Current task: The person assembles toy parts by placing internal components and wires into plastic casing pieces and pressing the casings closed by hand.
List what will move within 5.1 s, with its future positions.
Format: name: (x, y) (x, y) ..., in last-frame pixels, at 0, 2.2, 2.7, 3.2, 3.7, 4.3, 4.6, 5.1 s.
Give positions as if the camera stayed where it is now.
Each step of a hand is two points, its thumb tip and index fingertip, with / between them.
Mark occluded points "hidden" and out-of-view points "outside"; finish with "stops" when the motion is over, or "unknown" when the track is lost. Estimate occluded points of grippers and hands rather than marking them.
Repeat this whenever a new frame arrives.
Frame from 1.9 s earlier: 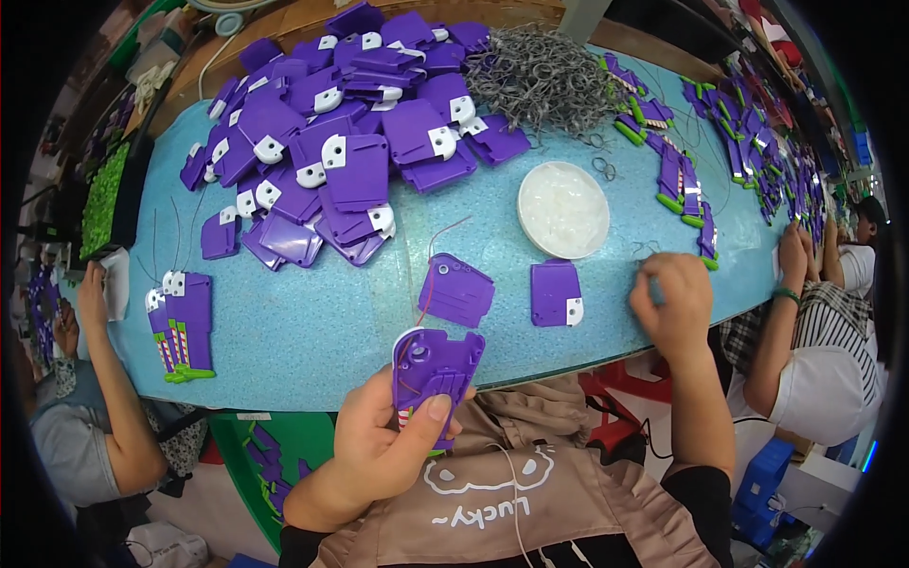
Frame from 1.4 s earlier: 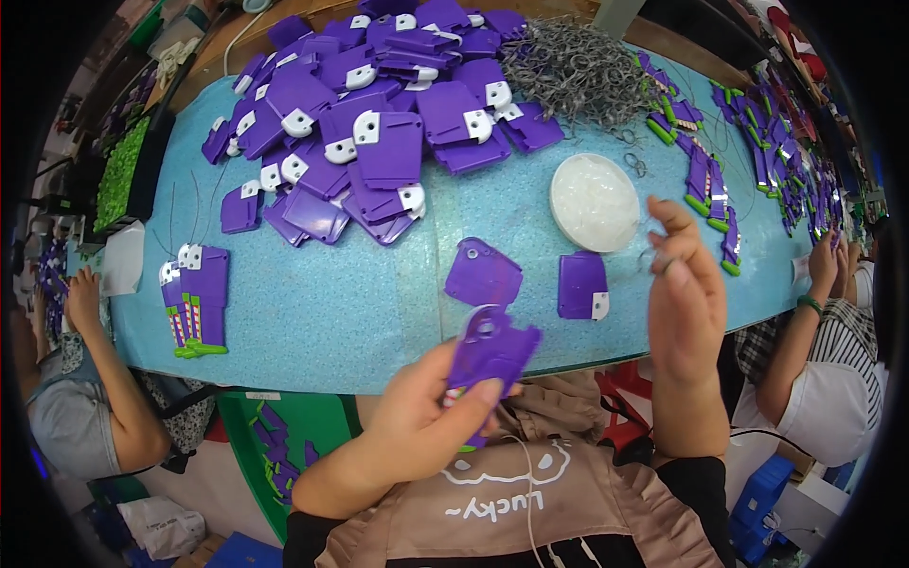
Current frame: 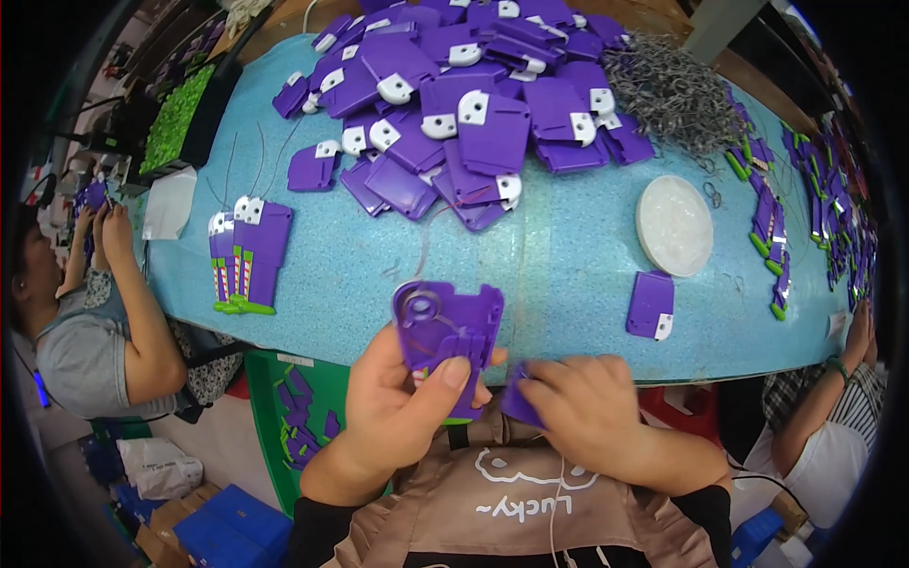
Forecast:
purple casing half with green-tipped wing: (447, 341) (340, 303) (271, 261) stops
purple casing cover: (525, 398) (338, 266) (304, 250) (274, 236) stops
purple casing half with white corner: (493, 132) (493, 132) (525, 261) (510, 353) (470, 324) (567, 312) (593, 455) (560, 510)
purple casing cover: hidden hidden hidden (512, 350) (560, 277) stops
purple wing with green tip and wire: (761, 220) (761, 220) (761, 220) (761, 220) (763, 220) (603, 364) (507, 510) (512, 498)
left hand: (463, 363)/(463, 312) (340, 251)/(343, 258) (327, 250)/(298, 215) (521, 391)/(507, 288) (468, 348)/(431, 247) (564, 401)/(580, 339) (546, 479)/(575, 470) (533, 529)/(574, 498)
right hand: (537, 405)/(527, 354) (465, 388)/(482, 209) (530, 318)/(552, 297) (539, 399)/(533, 356) (747, 249)/(773, 241) (593, 429)/(595, 396) (558, 412)/(545, 375) (600, 300)/(605, 278)

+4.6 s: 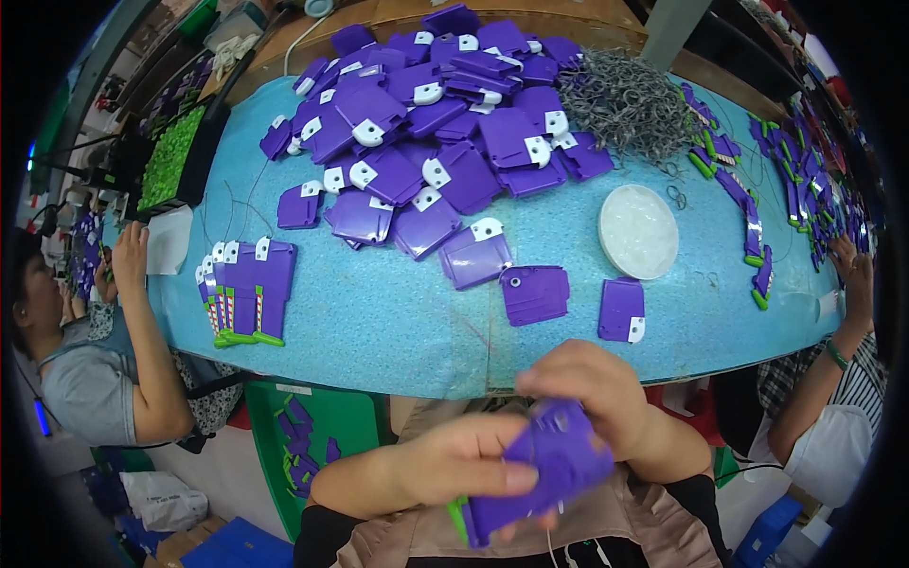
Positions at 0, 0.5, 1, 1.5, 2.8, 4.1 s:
purple casing half with white corner: (565, 447) (529, 497) (520, 521) (535, 421) (527, 405) (518, 367)
purple wing with green tip and wire: (494, 508) (496, 498) (459, 546) (496, 452) (504, 450) (492, 413)
left hand: (530, 478)/(560, 471) (522, 527)/(560, 496) (514, 552)/(555, 554) (537, 486)/(567, 436) (541, 455)/(558, 393) (524, 422)/(527, 358)
right hand: (540, 417)/(522, 381) (574, 311)/(575, 290) (532, 471)/(513, 457) (578, 413)/(609, 393) (584, 377)/(588, 378) (541, 392)/(542, 373)

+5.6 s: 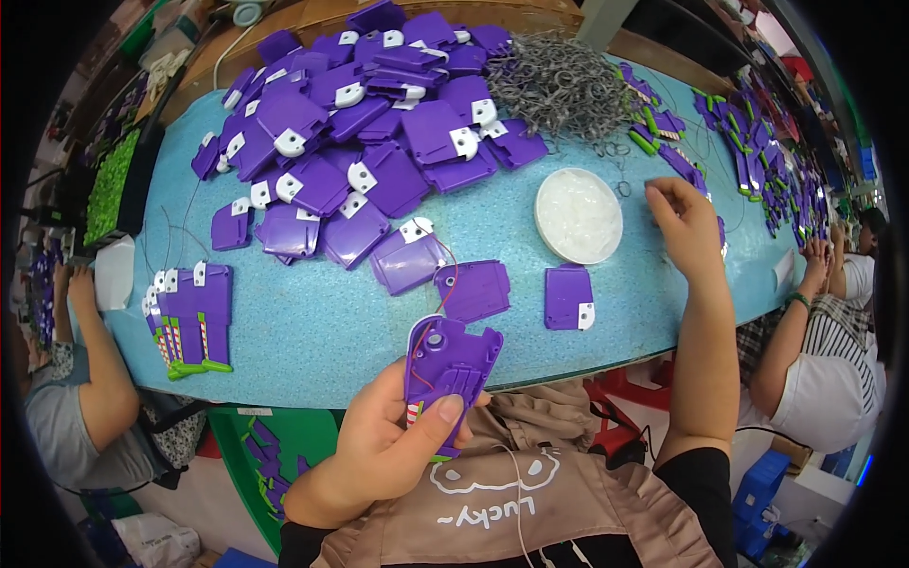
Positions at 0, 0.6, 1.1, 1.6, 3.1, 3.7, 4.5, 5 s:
purple casing half with white corner: (452, 362) (473, 369) (504, 362) (495, 364) (477, 375) (463, 413) (409, 378) (400, 366)
purple casing cover: (473, 290) (473, 290) (473, 290) (473, 290) (469, 377) (466, 425) (409, 378) (400, 366)
purple wing with green tip and wire: (430, 423) (445, 430) (469, 417) (462, 414) hidden hidden (456, 426) (446, 459)
small metal spring: (623, 185) (626, 233) (623, 304) (529, 354) hidden hidden hidden hidden
left hand: (454, 406)/(464, 371) (469, 414)/(477, 374) (503, 404)/(508, 367) (494, 410)/(500, 381) (477, 425)/(467, 355) (464, 447)/(462, 388) (391, 394)/(407, 348) (366, 371)/(426, 340)
right hand: (651, 192)/(650, 194) (669, 206)/(657, 210) (641, 297)/(626, 305) (555, 347)/(555, 345) (485, 373)/(500, 336) (467, 446)/(496, 409) (465, 436)/(458, 360) (494, 543)/(439, 312)

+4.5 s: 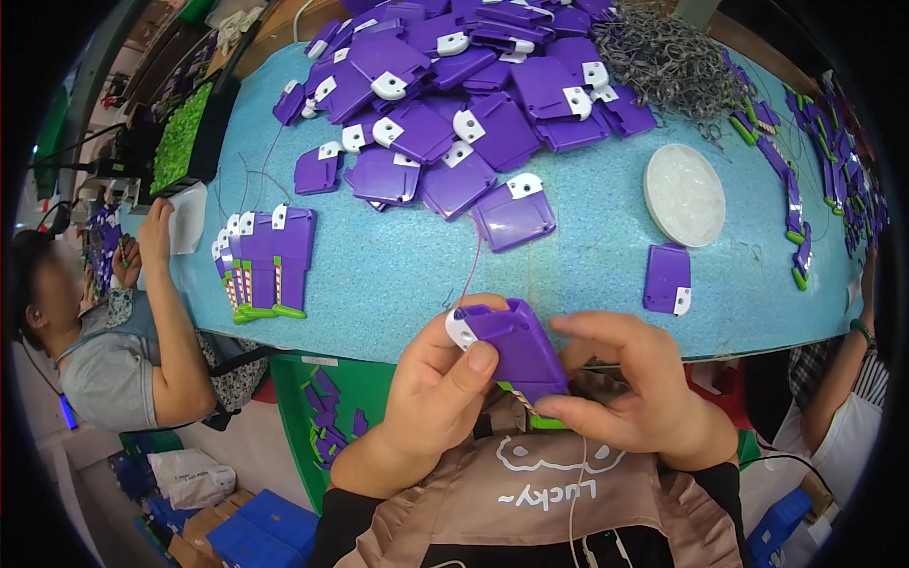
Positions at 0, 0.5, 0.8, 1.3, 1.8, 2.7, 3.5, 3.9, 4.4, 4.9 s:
purple casing half with white corner: (503, 341) (498, 326) (308, 232) (300, 237) stops
purple casing cover: (503, 341) (498, 326) (309, 232) (300, 237) stops
purple wing with green tip and wire: (540, 398) (528, 432) (326, 292) (295, 292) stops
purple casing half with white corner: (513, 213) (513, 213) (509, 228) (493, 360) (494, 318) (596, 353) (594, 379) (587, 373) (594, 384) (569, 334)
purple casing cover: hidden hidden hidden (505, 362) (611, 243) stops
purple wing with green tip and wire: (802, 258) (802, 258) (802, 258) (802, 258) (802, 258) (539, 417) (565, 417) (571, 413) (570, 425) (549, 384)
left hand: (481, 356)/(502, 309) (459, 327)/(522, 303) (313, 222)/(296, 213) (488, 436)/(455, 281) (503, 351)/(440, 246) (573, 391)/(595, 355) (587, 426)/(601, 396) (590, 425)/(595, 383) (588, 431)/(604, 379) (568, 399)/(574, 351)
right hand: (545, 410)/(555, 327) (553, 529)/(552, 270) (516, 336)/(531, 256) (528, 414)/(524, 349) (631, 297)/(655, 244) (617, 366)/(618, 322) (626, 348)/(656, 343) (613, 366)/(642, 371) (620, 375)/(624, 343) (580, 369)/(587, 349)

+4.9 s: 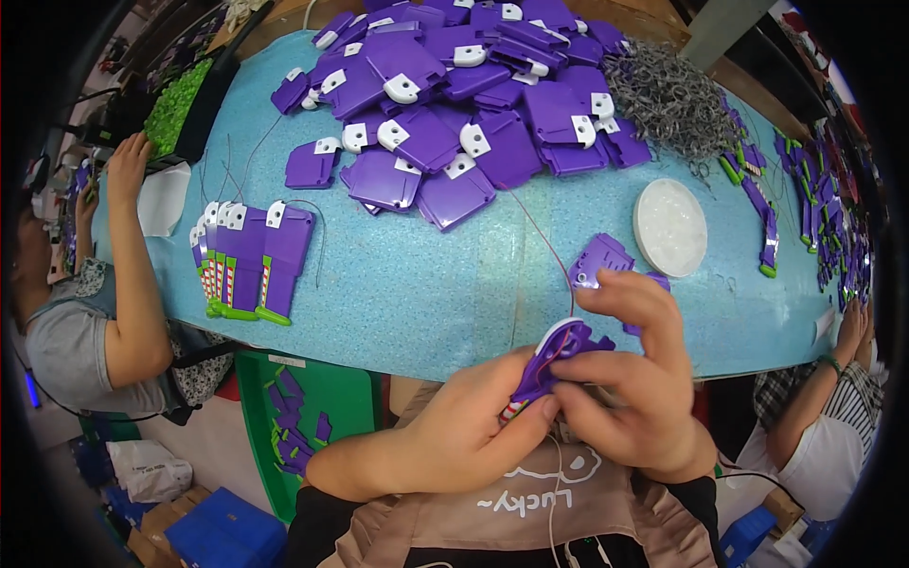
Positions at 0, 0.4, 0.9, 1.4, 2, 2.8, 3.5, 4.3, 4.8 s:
purple casing half with white corner: (561, 352) (582, 380) (533, 354) (527, 355) (587, 339) (557, 348) (566, 363) (548, 422) (550, 441)
purple casing cover: (599, 263) (599, 263) (599, 263) (599, 263) (599, 263) (599, 263) (558, 365) (549, 434) (555, 448)
purple wing with green tip and wire: (520, 398) (520, 416) (484, 417) (475, 421) (530, 387) (501, 390) (510, 410) hidden hidden
small metal spring: hidden hidden hidden hidden (648, 320) (556, 331) hidden hidden hidden
left hand: (553, 413)/(559, 367) (552, 433)/(572, 389) (526, 396)/(541, 366) (525, 396)/(537, 366) (572, 389)/(579, 357) (546, 392)/(547, 370) (553, 410)/(560, 344) (545, 450)/(551, 399) (553, 472)/(553, 426)
right hand: (566, 385)/(578, 367) (561, 397)/(582, 324) (726, 208)/(730, 200) (720, 217)/(723, 212) (642, 334)/(647, 318) (599, 353)/(611, 267) (583, 366)/(600, 333) (541, 453)/(573, 413) (579, 452)/(568, 424)

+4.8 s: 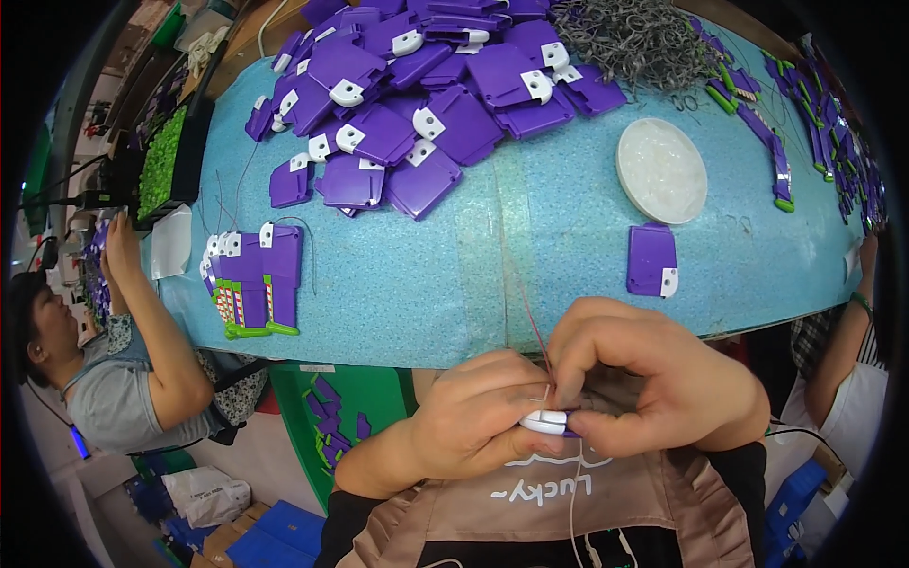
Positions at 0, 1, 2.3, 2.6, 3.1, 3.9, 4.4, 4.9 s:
purple casing half with white corner: (551, 422) (516, 404) (293, 246) (259, 262) hidden hidden hidden hidden
purple casing cover: (554, 430) (516, 415) (297, 244) (262, 261) hidden hidden hidden hidden
purple wing with green tip and wire: (781, 176) (781, 176) (781, 176) (781, 176) (781, 176) (797, 227) (524, 449) (515, 499)
purple casing half with white corner: hidden hidden hidden (380, 232) (488, 349) (546, 369) (575, 377) (584, 449)
purple casing cover: hidden hidden hidden hidden (503, 351) (557, 278) stops
left hand: (559, 455)/(556, 406) (518, 429)/(522, 385) (306, 249)/(288, 229) (267, 258)/(221, 224) (513, 408)/(489, 293) (516, 356)/(550, 305) (558, 422)/(586, 402) (557, 496)/(591, 446)
right hand: (582, 432)/(564, 403) (553, 407)/(532, 378) (318, 207)/(299, 174) (416, 258)/(389, 229) (528, 405)/(505, 354) (806, 241)/(810, 225) (584, 369)/(579, 324) (611, 241)/(600, 219)

